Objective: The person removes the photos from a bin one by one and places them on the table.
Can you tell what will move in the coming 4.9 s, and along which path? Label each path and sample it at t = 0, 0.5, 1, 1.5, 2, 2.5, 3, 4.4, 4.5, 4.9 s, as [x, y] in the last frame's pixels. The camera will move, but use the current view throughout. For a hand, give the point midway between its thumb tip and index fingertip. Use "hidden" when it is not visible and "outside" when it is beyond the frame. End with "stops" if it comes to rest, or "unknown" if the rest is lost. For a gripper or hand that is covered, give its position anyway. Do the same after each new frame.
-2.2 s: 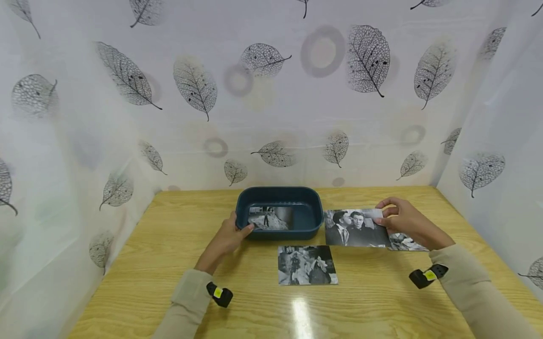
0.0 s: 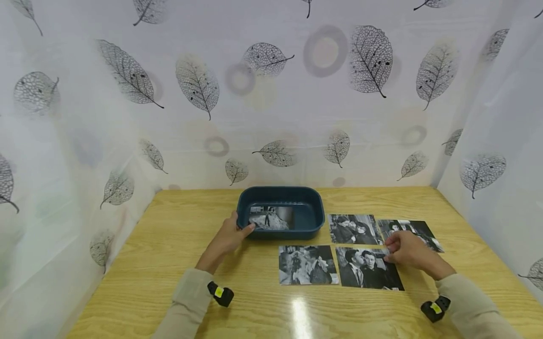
black-and-white photo of a standing figure: [271, 218] [271, 218] [271, 218] [271, 218] [272, 217] [271, 217] [273, 216] [309, 199] [317, 200] [356, 209]
right hand: [386, 253] [356, 225] [315, 202] [291, 206] [284, 214] [284, 214] [286, 210] [328, 189] [335, 190] [373, 198]

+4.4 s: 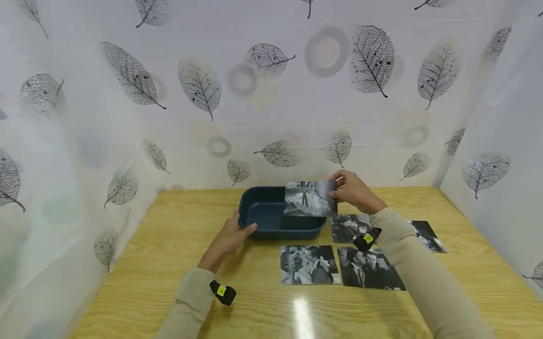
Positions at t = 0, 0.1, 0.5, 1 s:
black-and-white photo of a standing figure: [311, 199] [318, 199] [357, 209] [401, 235]
right hand: [329, 189] [336, 190] [375, 198] [413, 220]

